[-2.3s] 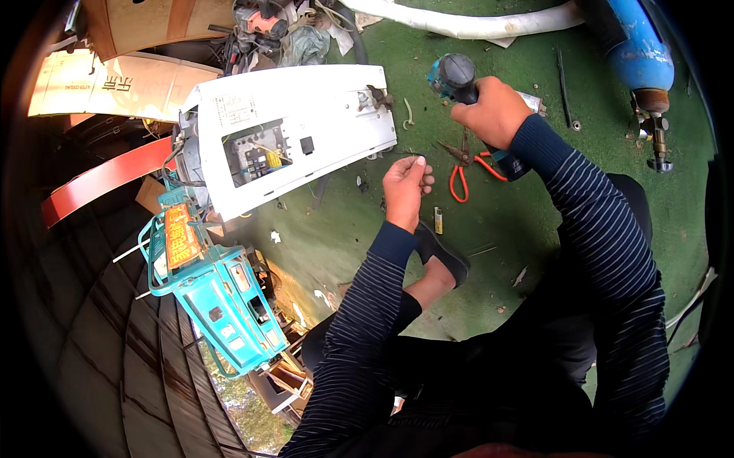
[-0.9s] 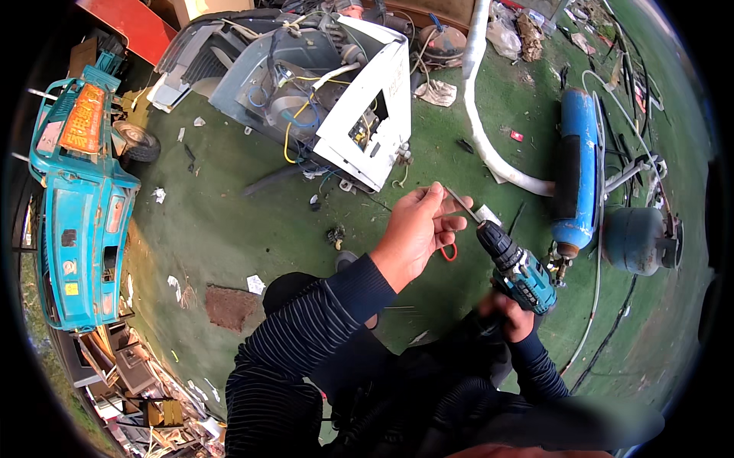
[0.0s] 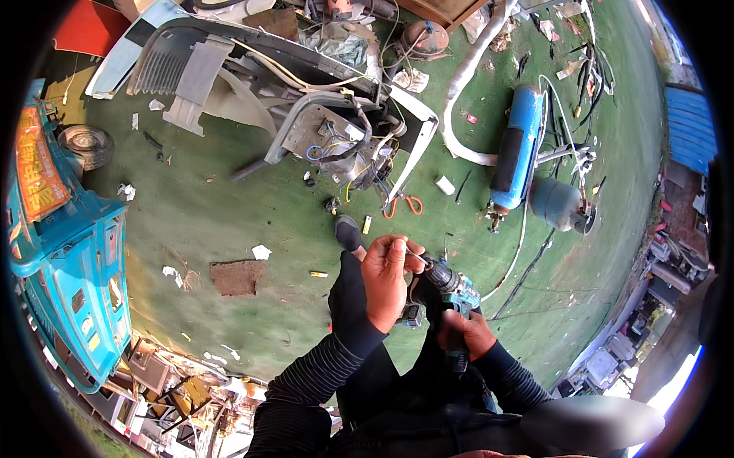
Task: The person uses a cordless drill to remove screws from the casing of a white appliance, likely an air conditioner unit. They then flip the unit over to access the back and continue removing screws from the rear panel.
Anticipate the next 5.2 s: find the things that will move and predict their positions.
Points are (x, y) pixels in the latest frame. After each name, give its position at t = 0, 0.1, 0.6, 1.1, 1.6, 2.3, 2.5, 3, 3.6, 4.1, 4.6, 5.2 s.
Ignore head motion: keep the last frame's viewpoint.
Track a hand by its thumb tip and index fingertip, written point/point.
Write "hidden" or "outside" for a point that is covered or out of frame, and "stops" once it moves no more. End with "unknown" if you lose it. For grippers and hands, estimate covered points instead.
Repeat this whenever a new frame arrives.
teal cordless drill: (456, 292) (452, 281) (490, 99) (447, 42) (428, 53) (438, 50) (436, 50) (428, 56) (426, 58) (420, 56) (407, 44) (404, 42)
white air conditioner outdoor unit: (300, 109) (300, 109) (300, 109) (283, 104) (297, 79) (335, 26) (335, 26) (312, 51) (308, 62) (302, 70) (296, 75) (290, 83)
small metal screw: (404, 246) (397, 235) (394, 86) (364, 96) (361, 124) (365, 114) (366, 116) (359, 131) (361, 135) (359, 138) (361, 129) (359, 130)
left hand: (400, 240)/(406, 239) (392, 230)/(400, 226) (340, 135)/(326, 117) (374, 106)/(363, 73) (385, 109)/(366, 78) (377, 64)/(367, 49) (329, 45)/(323, 32) (343, 77)/(338, 71) stops
right hand: (451, 310)/(447, 316) (442, 302)/(442, 309) (484, 118)/(486, 133) (455, 57)/(465, 53) (439, 65)/(451, 60) (447, 60)/(458, 58) (446, 61)/(456, 58) (439, 68)/(449, 62) (439, 69)/(448, 62) (434, 68)/(444, 61) (429, 52)/(434, 44) (425, 52)/(430, 43)

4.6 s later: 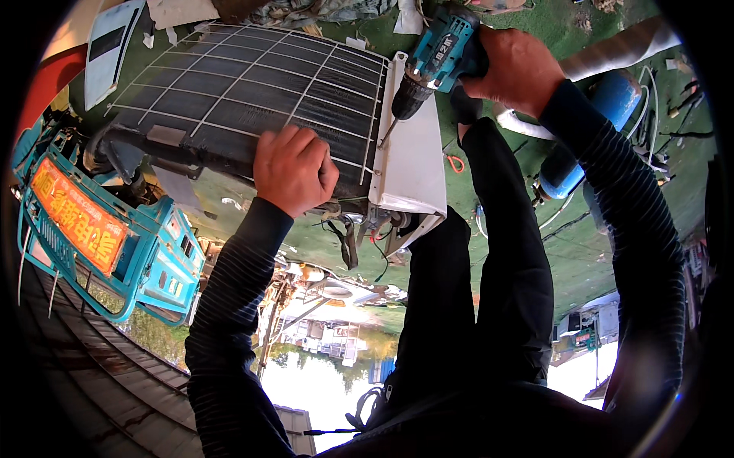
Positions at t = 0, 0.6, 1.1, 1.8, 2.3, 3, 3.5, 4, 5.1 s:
teal cordless drill: (439, 52) (434, 49) (588, 98) (558, 245) (593, 231) (556, 221) (560, 230) (501, 115) (441, 22)
white air conditioner outdoor unit: (282, 120) (281, 122) (295, 134) (284, 125) (284, 125) (284, 125) (284, 125) (284, 125) (284, 132)
small metal screw: hidden hidden hidden hidden hidden (488, 182) (445, 205) (358, 135) (394, 77)
left hand: (325, 156)/(317, 162) (325, 154)/(317, 162) (323, 145)/(317, 140) (448, 200)/(447, 199) (444, 122)/(443, 127) (470, 167)/(480, 170) (431, 199)/(444, 188) (311, 203)/(310, 137) (263, 132)/(266, 144)
right hand: (474, 78)/(489, 53) (467, 79)/(482, 48) (565, 149)/(585, 128) (547, 265)/(540, 266) (584, 255)/(576, 242) (540, 254)/(546, 246) (533, 268)/(540, 250) (487, 157)/(495, 148) (454, 44)/(472, 24)

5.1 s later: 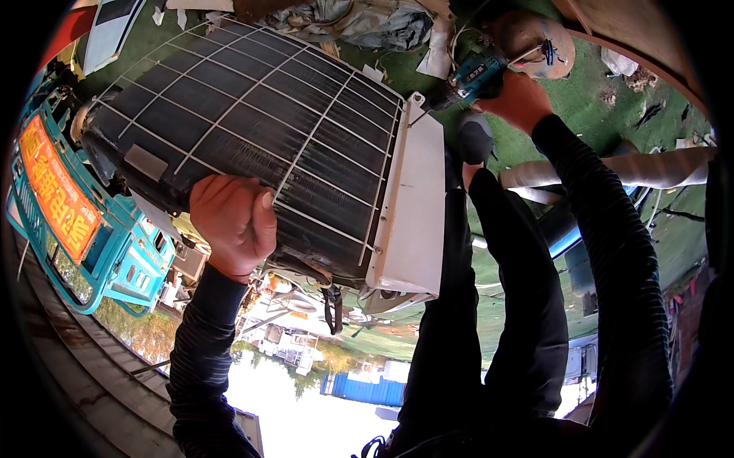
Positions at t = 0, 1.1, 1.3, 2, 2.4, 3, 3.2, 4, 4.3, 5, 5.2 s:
teal cordless drill: (474, 76) (466, 74) (467, 73) (466, 75) (458, 74) (454, 70) (456, 70) (505, 90) (514, 123) (528, 183) (528, 193)
white air conditioner outdoor unit: (281, 166) (296, 151) (301, 149) (303, 146) (304, 144) (298, 141) (293, 140) (266, 162) (264, 171) (262, 170) (251, 165)
left hand: (263, 189)/(263, 199) (262, 197)/(259, 208) (260, 199)/(259, 209) (258, 200)/(256, 210) (257, 201)/(256, 211) (258, 199)/(260, 209) (260, 195)/(261, 208) (282, 184)/(275, 191) (287, 184)/(277, 190) (287, 176)/(276, 187) (290, 177)/(279, 187)
right hand: (482, 104)/(504, 84) (475, 102)/(500, 88) (475, 102)/(497, 88) (475, 103)/(496, 90) (472, 99)/(492, 87) (472, 92)/(489, 80) (473, 94)/(491, 81) (497, 114)/(523, 111) (501, 143)/(511, 149) (512, 195)/(517, 206) (514, 207)/(518, 216)

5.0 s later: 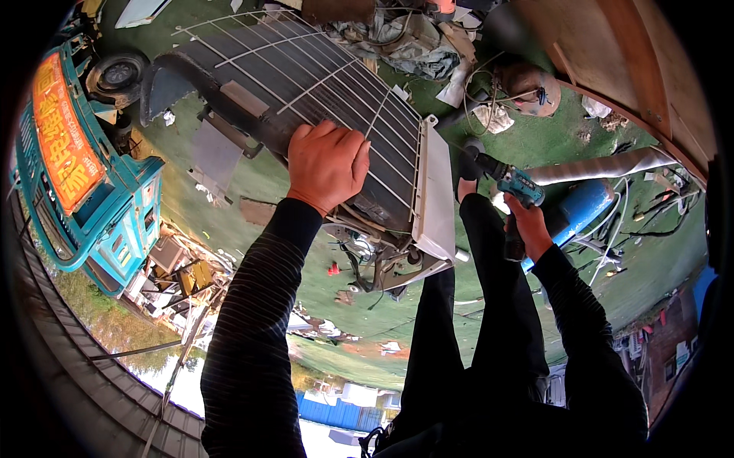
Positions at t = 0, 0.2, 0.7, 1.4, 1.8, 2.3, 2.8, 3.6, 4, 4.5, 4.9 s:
teal cordless drill: (518, 187) (518, 194) (538, 240) (463, 380) (458, 359) (469, 359) (452, 353) (419, 354) (416, 338) (436, 329) (434, 325)
white air conditioner outdoor unit: (321, 143) (310, 137) (311, 137) (363, 200) stops
small black component: hidden hidden hidden (355, 215) (355, 215) (355, 215) (355, 215) (355, 215) (355, 215) (363, 194) (361, 185)
left hand: (367, 143)/(355, 149) (370, 144)/(357, 150) (372, 137)/(362, 144) (338, 314)/(337, 313) (362, 340)/(364, 339) (369, 331)/(372, 327) (375, 337)/(378, 335) (351, 325)/(354, 324) (341, 256)/(341, 256) (371, 191)/(372, 184) (369, 178)/(365, 176)
right hand: (507, 194)/(509, 204) (507, 204)/(510, 212) (532, 252)/(528, 264) (457, 393)/(457, 384) (454, 369)/(454, 370) (466, 366)/(464, 368) (452, 363)/(451, 365) (419, 364)/(419, 364) (412, 349)/(411, 350) (434, 347)/(428, 337) (433, 343)/(426, 335)

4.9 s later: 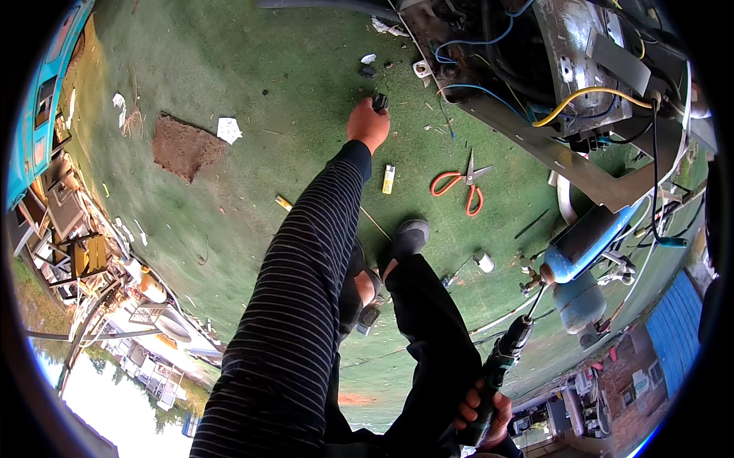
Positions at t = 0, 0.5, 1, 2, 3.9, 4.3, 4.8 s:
teal cordless drill: (499, 364) (520, 335) (504, 369) hidden (428, 277) (429, 285) (424, 285)
brown felt pad: (187, 147) (187, 147) (187, 147) (187, 147) (394, 18) outside outside
left hand: (384, 107)/(377, 104) (425, 44)/(416, 37) (446, 28)/(436, 28) (223, 172)/(223, 169) (368, 68)/(365, 28) (417, 9)/outside (438, 27)/(427, 3)
right hand: (504, 394)/(482, 384) (518, 370)/(497, 351) (488, 390)/(480, 365) (504, 306)/(494, 299) (416, 226)/(422, 229) (419, 224)/(424, 227) (404, 269)/(411, 268)

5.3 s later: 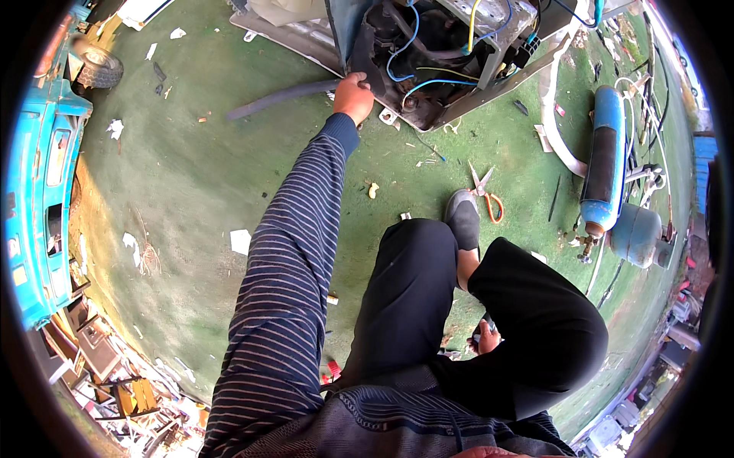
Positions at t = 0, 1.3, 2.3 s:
left hand: (364, 85)/(366, 78) (361, 298)/(353, 293) (372, 340)/(371, 343)
right hand: (478, 320)/(474, 329) (480, 277)/(482, 225) (464, 110)/(467, 102)

